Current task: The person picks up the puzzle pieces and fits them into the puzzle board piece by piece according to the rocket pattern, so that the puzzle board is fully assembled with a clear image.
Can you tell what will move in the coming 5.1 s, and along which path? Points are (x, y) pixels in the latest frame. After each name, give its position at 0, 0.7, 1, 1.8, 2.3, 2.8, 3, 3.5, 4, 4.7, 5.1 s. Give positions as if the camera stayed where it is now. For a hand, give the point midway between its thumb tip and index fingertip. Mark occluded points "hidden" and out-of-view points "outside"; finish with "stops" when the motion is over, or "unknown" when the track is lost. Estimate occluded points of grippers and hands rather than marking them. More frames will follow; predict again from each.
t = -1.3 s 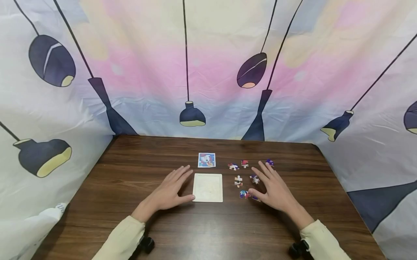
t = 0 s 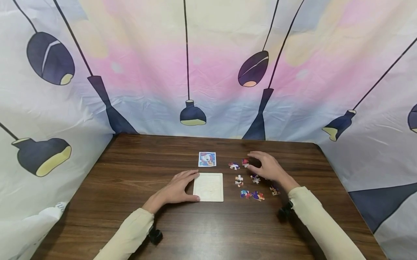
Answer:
red corner puzzle piece: (246, 162) (246, 163) (246, 163) (246, 162) (244, 161) (235, 167) (230, 170) (219, 176) (209, 179) (204, 179) (203, 179)
right hand: (242, 161) (242, 162) (242, 163) (243, 163) (241, 163) (232, 169) (227, 172) (215, 177) (206, 180) (199, 181) (199, 181)

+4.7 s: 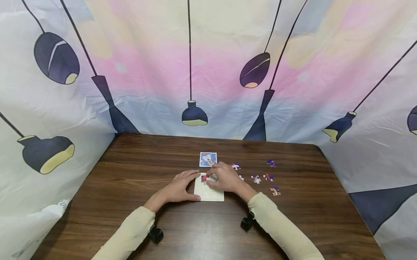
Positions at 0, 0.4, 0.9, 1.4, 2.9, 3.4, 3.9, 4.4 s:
right hand: (200, 180) (200, 180) (198, 179) (208, 174) (231, 167) stops

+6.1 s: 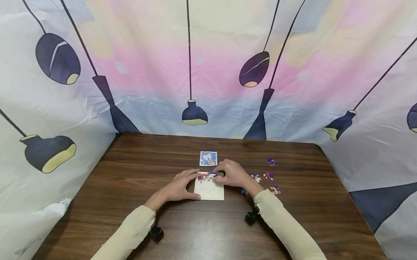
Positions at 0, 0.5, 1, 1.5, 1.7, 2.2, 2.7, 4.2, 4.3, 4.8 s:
right hand: (208, 177) (206, 178) (203, 178) (203, 178) (203, 177) (221, 167) (246, 161) (266, 163) (266, 163) (267, 159)

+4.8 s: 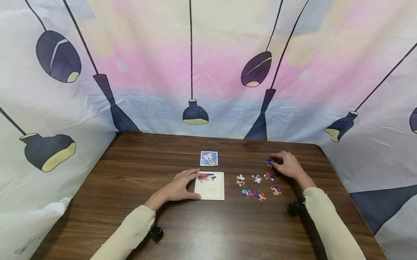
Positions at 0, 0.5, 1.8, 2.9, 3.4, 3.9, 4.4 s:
dark purple corner puzzle piece: (269, 162) (270, 162) (269, 161) (241, 167) (228, 171) (220, 176) (217, 177)
right hand: (268, 159) (266, 162) (266, 162) (238, 168) (224, 173) (215, 177) (213, 178)

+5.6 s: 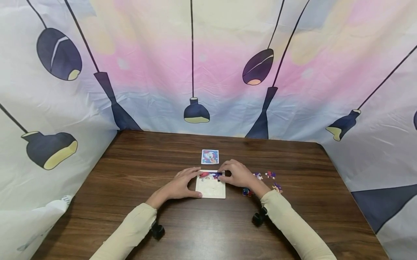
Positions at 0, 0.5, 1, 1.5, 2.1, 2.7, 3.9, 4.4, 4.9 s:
right hand: (213, 176) (228, 169) (239, 172) (253, 174) (256, 175) (254, 176) stops

